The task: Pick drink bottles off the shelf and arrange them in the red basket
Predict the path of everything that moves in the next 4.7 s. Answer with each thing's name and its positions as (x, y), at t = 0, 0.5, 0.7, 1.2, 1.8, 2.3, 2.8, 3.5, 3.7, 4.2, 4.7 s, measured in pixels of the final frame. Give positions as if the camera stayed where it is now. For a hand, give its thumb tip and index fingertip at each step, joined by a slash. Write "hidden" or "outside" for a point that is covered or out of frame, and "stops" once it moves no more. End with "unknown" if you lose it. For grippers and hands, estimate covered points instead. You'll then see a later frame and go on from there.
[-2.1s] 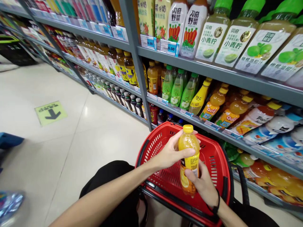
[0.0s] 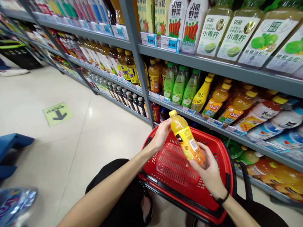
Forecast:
orange juice bottle with yellow cap: (187, 139) (188, 140) (189, 138) (188, 139) (178, 144) (178, 143) (177, 144) (180, 145) (180, 145) (180, 145) hidden
orange juice bottle with yellow cap: (154, 76) (154, 76) (154, 76) (154, 76) (154, 76) (154, 76) (154, 76) (154, 76) (156, 81) (157, 80) (173, 128)
left hand: (174, 118)/(182, 118) (172, 118)/(182, 119) (171, 116)/(180, 119) (180, 123)/(177, 118) (178, 144)/(174, 138) (176, 141)/(173, 138) (179, 145)/(178, 140) (155, 80)/(156, 65) (159, 81)/(157, 66) (161, 81)/(155, 65) (179, 112)/(171, 103)
right hand: (190, 159)/(196, 144) (201, 159)/(203, 150) (193, 157)/(203, 142) (196, 155)/(191, 146) (203, 162)/(202, 161) (208, 158)/(204, 156) (202, 162)/(201, 160) (195, 169)/(191, 169) (193, 168)/(189, 168) (193, 168)/(190, 168) (196, 149)/(190, 148)

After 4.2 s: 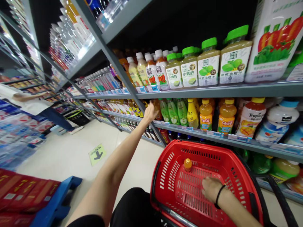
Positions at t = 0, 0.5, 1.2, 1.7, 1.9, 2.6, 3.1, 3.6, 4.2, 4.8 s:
orange juice bottle with yellow cap: (157, 110) (167, 151) (175, 166) (182, 169) (184, 169) (184, 171) (183, 171) (183, 171) (183, 172) (183, 174)
left hand: (159, 110)/(152, 100) (164, 137)/(161, 130) (167, 158)/(170, 147) (181, 159)/(179, 153) (183, 159)/(180, 154) (182, 161)/(181, 152) (183, 161)/(181, 152) (183, 161)/(181, 152) (183, 161)/(182, 152) (178, 157)/(182, 147)
right hand: (207, 190)/(206, 190) (199, 166)/(198, 167) (179, 181)/(184, 174) (176, 188)/(181, 179) (177, 188)/(181, 181) (177, 191)/(181, 183) (176, 190)/(180, 185) (176, 190)/(181, 186) (176, 189)/(180, 185) (178, 185)/(181, 194)

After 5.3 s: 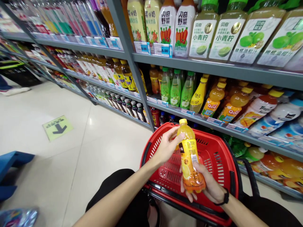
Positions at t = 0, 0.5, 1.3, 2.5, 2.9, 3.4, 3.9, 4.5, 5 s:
orange juice bottle with yellow cap: (190, 156) (184, 143) (183, 145) (190, 150) (187, 149) (188, 150) (188, 152) (188, 152) hidden
green apple soda bottle: (166, 86) (166, 86) (166, 86) (166, 86) (166, 86) (166, 86) (166, 86) (157, 87) (189, 136)
left hand: (187, 134)/(187, 129) (170, 122)/(176, 124) (166, 122)/(178, 119) (188, 148)/(187, 145) (187, 148)/(184, 144) (189, 147)/(187, 144) (166, 92)/(161, 84) (164, 89)/(152, 81) (198, 138)/(185, 121)
right hand: (194, 160)/(177, 171) (198, 154)/(188, 151) (191, 161)/(198, 146) (204, 156)/(205, 157) (211, 152)/(208, 151) (206, 156)/(204, 156) (204, 167)/(202, 166) (202, 163)/(201, 163) (200, 141)/(189, 144)

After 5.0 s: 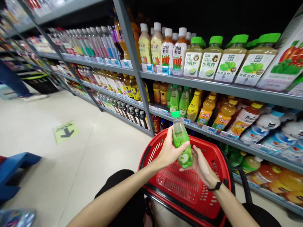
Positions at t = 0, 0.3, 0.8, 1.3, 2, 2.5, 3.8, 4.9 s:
green apple soda bottle: (182, 141) (182, 150) (182, 154) (183, 154) (183, 155) (183, 155) (183, 155) (185, 157)
left hand: (188, 142)/(179, 128) (190, 155)/(181, 134) (187, 155)/(182, 137) (188, 156)/(184, 140) (188, 156)/(183, 140) (188, 156)/(183, 141) (189, 157)/(184, 137) (187, 158)/(181, 140)
right hand: (191, 146)/(183, 149) (189, 151)/(180, 158) (187, 155)/(176, 163) (187, 155)/(179, 163) (187, 155)/(178, 165) (187, 155)/(178, 164) (188, 156)/(179, 164) (186, 156)/(173, 170)

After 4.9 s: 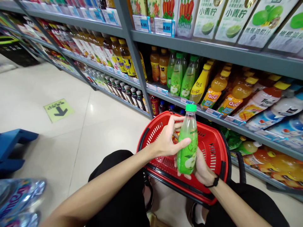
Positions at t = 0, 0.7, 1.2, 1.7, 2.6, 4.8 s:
green apple soda bottle: (188, 141) (186, 136) (180, 130) (180, 128) (178, 131) (190, 146)
left hand: (191, 142)/(185, 122) (190, 136)/(187, 118) (186, 126)/(184, 111) (184, 124)/(180, 109) (183, 128)/(178, 113) (191, 140)/(191, 135)
right hand: (189, 140)/(173, 153) (188, 140)/(175, 146) (187, 140)/(178, 140) (188, 141)/(183, 144) (177, 150)/(185, 137) unknown

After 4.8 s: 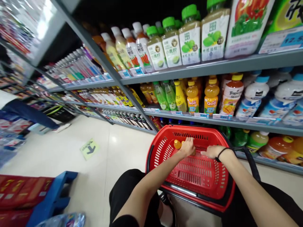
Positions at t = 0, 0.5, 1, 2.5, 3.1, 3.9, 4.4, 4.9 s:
green apple soda bottle: (161, 96) (161, 96) (149, 99) (173, 155) (172, 147) stops
left hand: (194, 146)/(194, 141) (163, 99)/(158, 96) (160, 101)/(147, 97) (169, 149)/(181, 139) (179, 147)/(173, 133) (178, 147)/(173, 131) (178, 148)/(173, 134) (178, 148)/(173, 135)

